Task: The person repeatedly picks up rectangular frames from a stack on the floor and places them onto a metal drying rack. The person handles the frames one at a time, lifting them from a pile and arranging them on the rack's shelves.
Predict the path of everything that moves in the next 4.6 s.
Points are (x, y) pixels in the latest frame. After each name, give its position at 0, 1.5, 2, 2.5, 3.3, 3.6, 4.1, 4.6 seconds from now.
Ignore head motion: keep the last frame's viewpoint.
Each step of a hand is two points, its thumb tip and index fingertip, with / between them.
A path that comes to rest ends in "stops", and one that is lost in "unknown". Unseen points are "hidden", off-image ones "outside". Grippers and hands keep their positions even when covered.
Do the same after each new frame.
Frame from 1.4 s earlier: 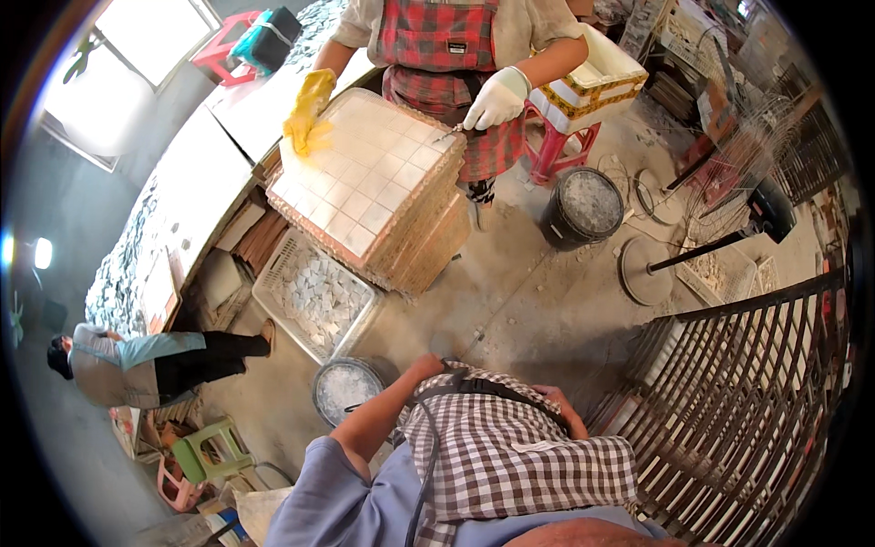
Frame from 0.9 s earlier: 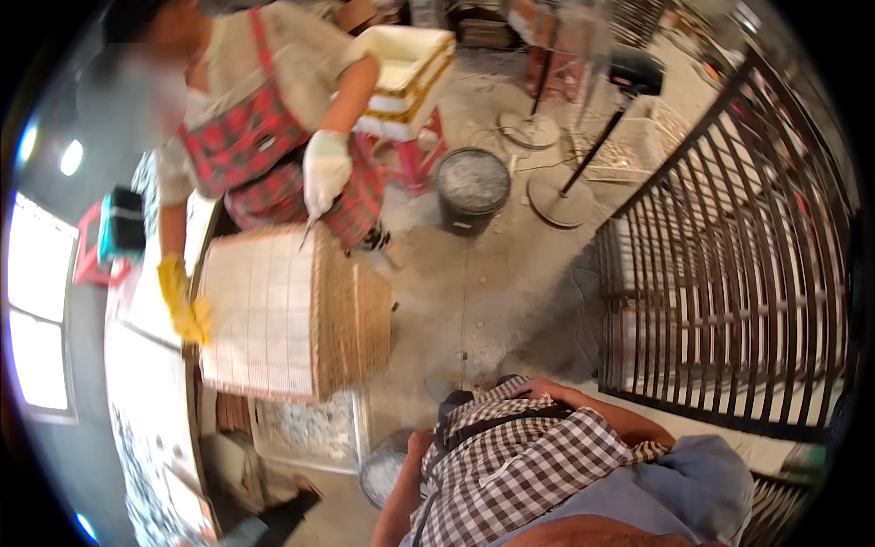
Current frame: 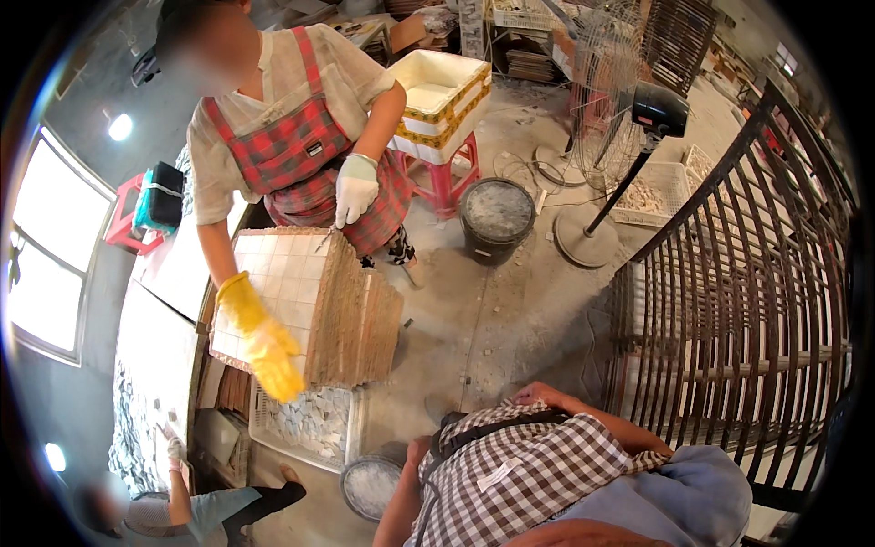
left hand: (431, 441)/(430, 441) (403, 477)/(401, 471) (357, 444)/(360, 441) (327, 441)/(341, 438) (302, 387)/(295, 390) (302, 386)/(293, 388) (277, 392)/(281, 392) (263, 376)/(271, 369)
right hand: (517, 403)/(514, 401) (535, 383)/(538, 370) (490, 297)/(486, 294) (403, 236)/(402, 237) (363, 228)/(358, 220) (333, 238)/(333, 224) (323, 208)/(330, 216) (299, 215)/(304, 233)

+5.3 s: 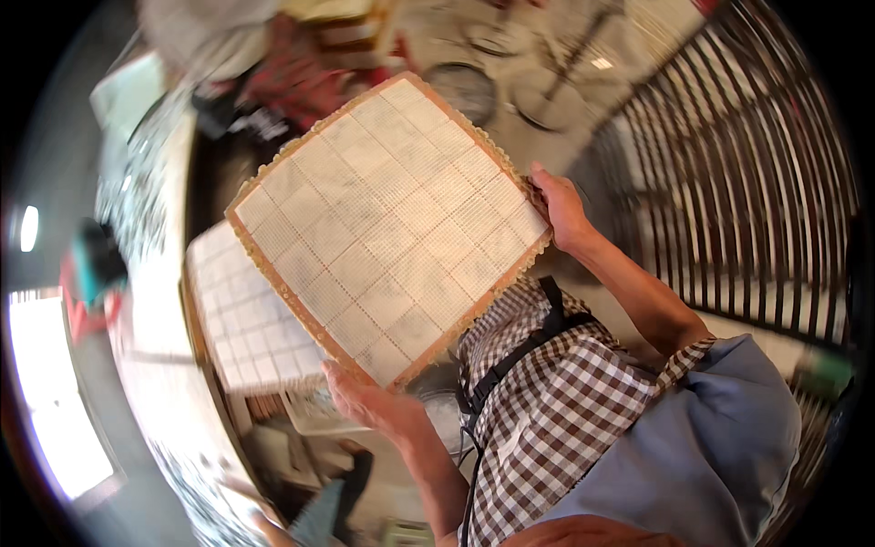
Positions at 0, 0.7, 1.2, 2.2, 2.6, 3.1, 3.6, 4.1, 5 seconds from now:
square board with mesh-covered white tiles: (387, 226) (517, 191) (555, 162) (586, 123) (590, 116) (590, 112) (571, 111) hidden hidden
left hand: (354, 372)/(328, 358) (406, 188)/(423, 209) (482, 125)/(483, 146) (539, 81)/(543, 86) (539, 91)/(544, 101) (535, 83)/(541, 98) (438, 230)/(448, 240) (433, 313)/(440, 306) (451, 341)/(455, 331)
right hand: (536, 167)/(534, 192) (598, 258)/(590, 276) (599, 243)/(590, 249) (629, 193)/(624, 188) (624, 189)/(615, 185) (630, 194)/(618, 187) (559, 208)/(553, 215) (504, 120)/(516, 130) (510, 117)/(501, 120)

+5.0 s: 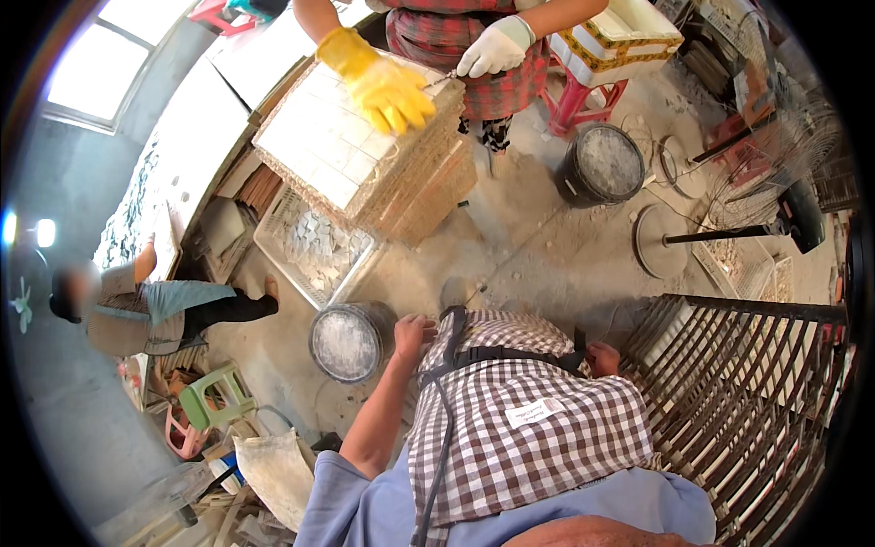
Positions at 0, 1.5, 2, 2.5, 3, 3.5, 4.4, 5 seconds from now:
square board with mesh-covered white tiles: (349, 130) (349, 130) (349, 130) (349, 130) (349, 130) (331, 128) (332, 123) (348, 108)
left hand: (422, 317)/(428, 318) (405, 342)/(408, 337) (370, 296)/(374, 291) (328, 265)/(322, 258) (339, 222)/(320, 220) (347, 218)/(326, 214) (306, 193)/(315, 190) (311, 190)/(317, 189)
right hand: (592, 349)/(590, 343) (596, 333)/(596, 329) (559, 264)/(558, 254) (508, 172)/(504, 162) (422, 105)/(420, 82) (432, 74)/(439, 68) (421, 46)/(425, 73) (512, 58)/(503, 83)

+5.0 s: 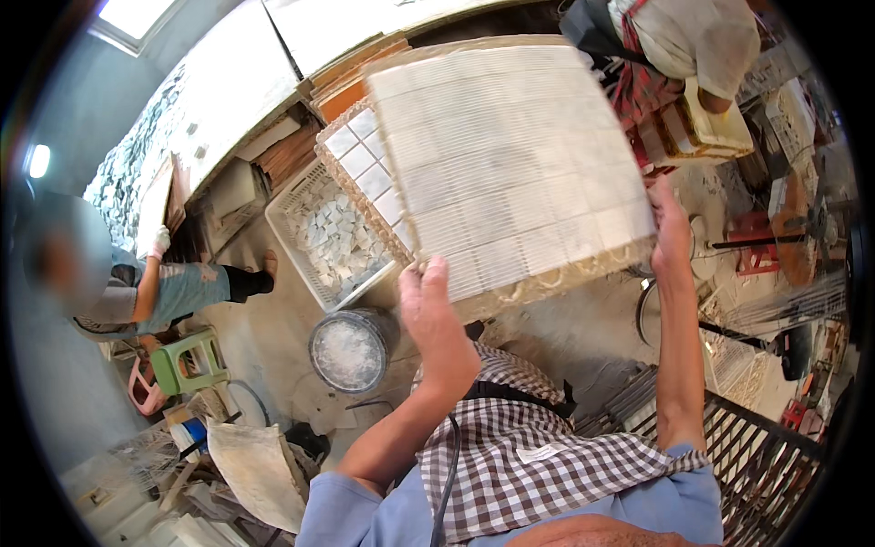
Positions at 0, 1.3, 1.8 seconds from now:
square board with mesh-covered white tiles: (506, 167) (614, 327) (634, 323)
left hand: (453, 276)/(444, 260) (654, 280)/(635, 281) (665, 273)/(652, 276)
right hand: (663, 178)/(636, 186) (604, 397)/(592, 389) (621, 379)/(612, 371)

